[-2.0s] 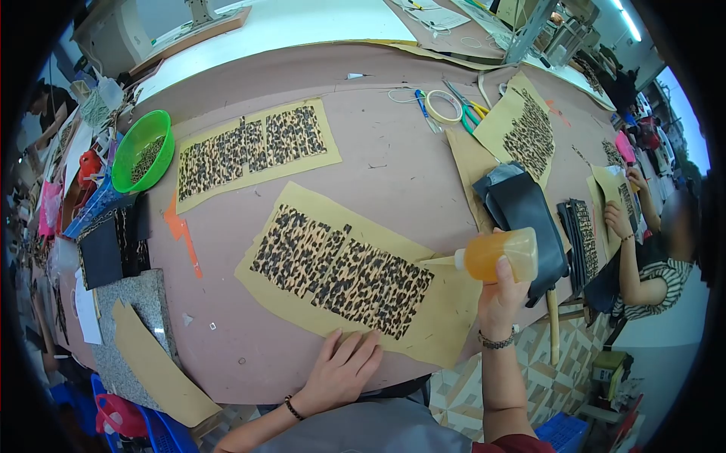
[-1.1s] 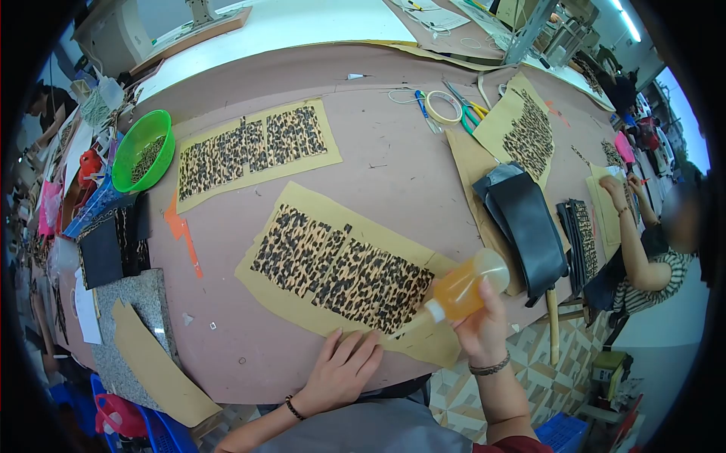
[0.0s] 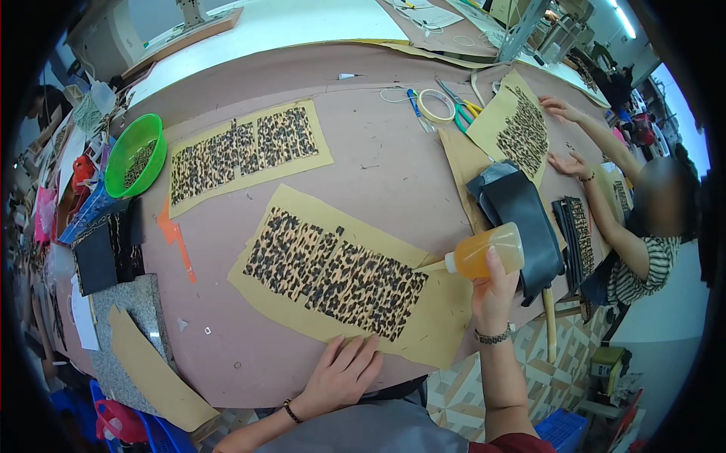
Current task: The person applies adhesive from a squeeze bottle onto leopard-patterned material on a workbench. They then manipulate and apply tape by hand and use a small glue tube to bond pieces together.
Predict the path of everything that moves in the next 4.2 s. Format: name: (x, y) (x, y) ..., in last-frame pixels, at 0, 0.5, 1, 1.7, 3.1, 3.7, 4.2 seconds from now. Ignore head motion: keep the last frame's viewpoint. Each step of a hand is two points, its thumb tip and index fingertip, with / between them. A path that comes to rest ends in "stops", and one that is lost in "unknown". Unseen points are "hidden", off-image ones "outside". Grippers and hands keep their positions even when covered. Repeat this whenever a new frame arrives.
squeeze bottle of amber adhesive: (488, 253) (483, 258) (469, 280) (457, 298) (471, 290) (498, 258) (493, 253)
right hand: (493, 252)/(494, 235) (488, 258)/(489, 240) (472, 282)/(475, 258) (454, 307)/(460, 272) (487, 285)/(470, 266) (505, 257)/(505, 237) (497, 252)/(498, 235)

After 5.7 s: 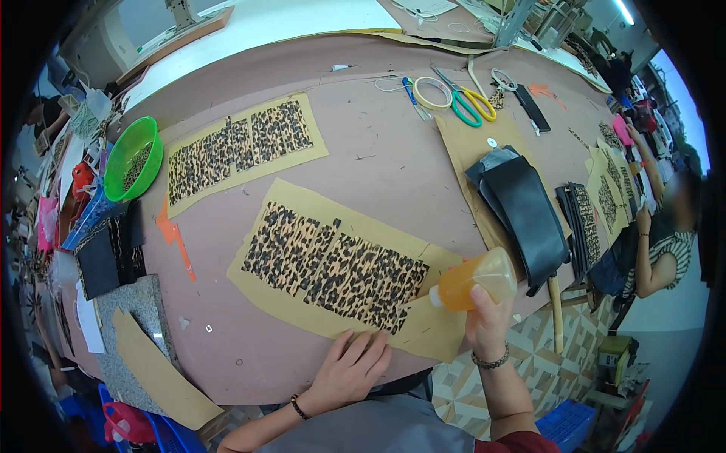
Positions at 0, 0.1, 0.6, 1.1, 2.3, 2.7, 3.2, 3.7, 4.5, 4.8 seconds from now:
squeeze bottle of amber adhesive: (475, 282) (479, 275) (493, 250) (476, 284) (502, 243) (497, 251) (486, 274) (471, 298) (489, 275) (496, 264)
right hand: (472, 289)/(479, 258) (474, 282)/(483, 252) (490, 254)/(497, 229) (485, 283)/(481, 258) (505, 242)/(506, 224) (501, 252)/(500, 233) (489, 275)/(490, 252) (472, 304)/(473, 273) (488, 280)/(494, 252) (496, 266)/(501, 242)

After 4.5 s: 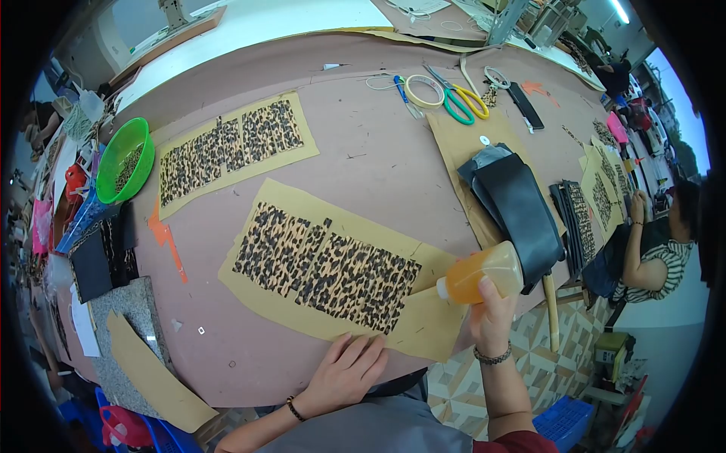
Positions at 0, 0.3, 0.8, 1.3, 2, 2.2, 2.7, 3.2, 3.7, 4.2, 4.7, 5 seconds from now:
squeeze bottle of amber adhesive: (482, 274) (489, 263) (490, 263) (484, 278) (576, 267) (558, 253) (405, 154) stops
left hand: (372, 371)/(380, 354) (372, 371)/(380, 354) (372, 371)/(380, 353) (372, 371)/(380, 354) (343, 392)/(351, 376) (295, 398)/(295, 387) (302, 398)/(298, 392) (337, 382)/(337, 377) (314, 381)/(307, 379) unknown
right hand: (481, 279)/(487, 251) (490, 265)/(495, 241) (491, 266)/(496, 240) (488, 280)/(492, 256) (596, 265)/(572, 231) (580, 249)/(554, 212) (433, 148)/(397, 136) (416, 155)/(396, 138) (481, 177)/(473, 174) unknown

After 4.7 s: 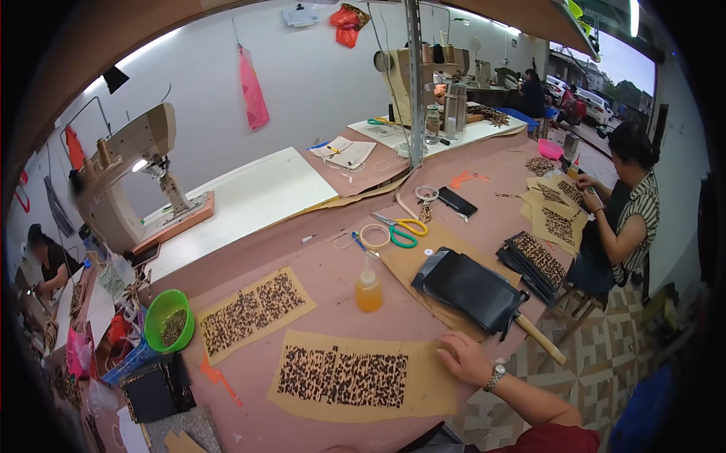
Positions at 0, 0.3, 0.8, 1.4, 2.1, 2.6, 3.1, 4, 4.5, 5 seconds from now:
roll of masking tape: (374, 236) (374, 236) (374, 236) (374, 236) (374, 236) (374, 236) (374, 236) (372, 230) (379, 256) (221, 403)
small white glue tube: hidden hidden (127, 312) (127, 312) (127, 312) (126, 311) (133, 316) (150, 362) (239, 417) (260, 450)
left hand: outside outside outside outside (223, 452)/(230, 452) (118, 321)/(121, 324) (130, 321)/(132, 326) (113, 345)/(117, 347) (212, 410)/(217, 408) (217, 423)/(220, 419)
right hand: (445, 361)/(445, 347) (460, 369)/(459, 358) (461, 365)/(459, 355) (477, 347)/(474, 345) (462, 351)/(467, 342) (462, 352)/(467, 345) (488, 326)/(485, 326) (377, 242)/(378, 236) (379, 254)/(373, 245) (214, 402)/(214, 398)

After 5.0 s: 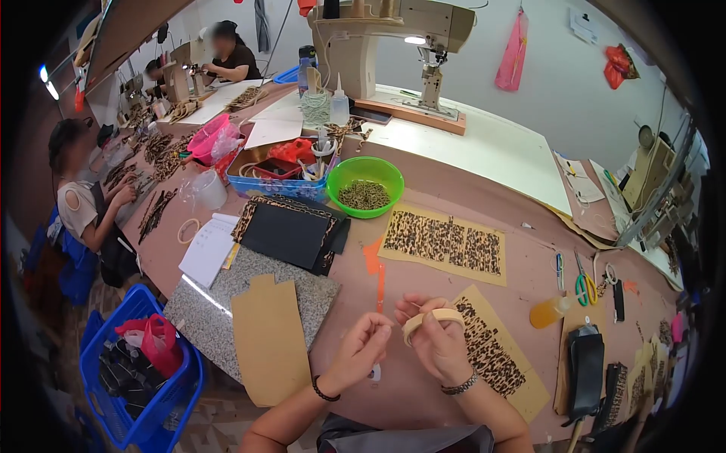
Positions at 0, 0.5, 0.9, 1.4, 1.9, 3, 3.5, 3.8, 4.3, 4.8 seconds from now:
roll of masking tape: (433, 323) (447, 319) (457, 317) (475, 329) (462, 318) (449, 320) (447, 320) (441, 328) (429, 325) (424, 330)
small white glue tube: (375, 370) (388, 368) (399, 365) (395, 362) (396, 354) hidden (392, 354) (386, 350) (377, 343) (373, 346)
left hand: (388, 330)/(391, 326) (411, 317)/(408, 321) (420, 317)/(417, 319) (418, 324)/(413, 324) (398, 315)/(411, 293) (394, 318)/(390, 288) (395, 321)/(383, 285) (388, 323)/(388, 312) (380, 321)/(383, 314) (377, 326)/(377, 321)
right hand: (426, 316)/(422, 311) (427, 321)/(421, 310) (440, 320)/(425, 307) (437, 320)/(436, 303) (427, 316)/(432, 312) (405, 318)/(410, 314) (400, 320)/(409, 316) (399, 318)/(408, 315) (394, 318)/(398, 313) (388, 323)/(392, 316)

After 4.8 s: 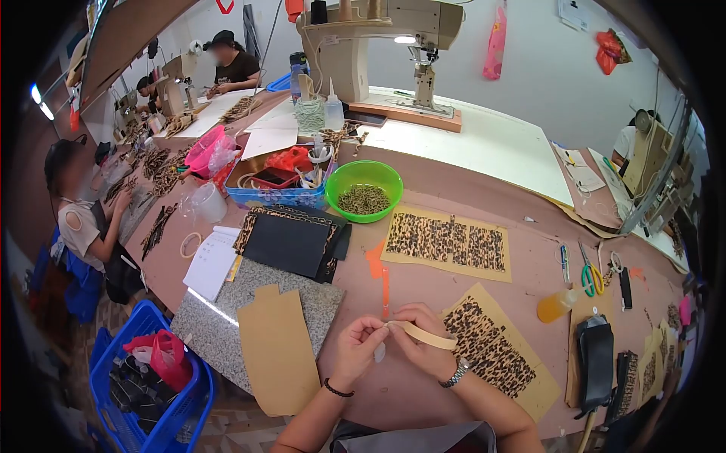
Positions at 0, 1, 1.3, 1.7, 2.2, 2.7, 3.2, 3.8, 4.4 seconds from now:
roll of masking tape: (429, 335) (429, 326) (425, 327) (445, 300) (501, 259) (517, 257) (531, 255) stops
small white glue tube: (380, 351) (372, 342) (375, 347) (380, 353) (364, 337) (360, 339) (375, 365) (391, 355) (396, 350)
left hand: (383, 332)/(382, 327) (381, 329)/(380, 329) (368, 328)/(366, 327) (372, 341)/(372, 343) (357, 335)/(358, 333) (350, 334)/(354, 330) (331, 336)/(337, 338) (337, 324)/(350, 321) (347, 318)/(358, 314)
right hand: (393, 328)/(397, 321) (387, 322)/(386, 322) (375, 314)/(373, 318) (399, 284)/(395, 295) (467, 253)/(467, 247) (525, 242)/(533, 237) (388, 349)/(357, 376) (400, 351)/(383, 342) (387, 357)/(381, 339)

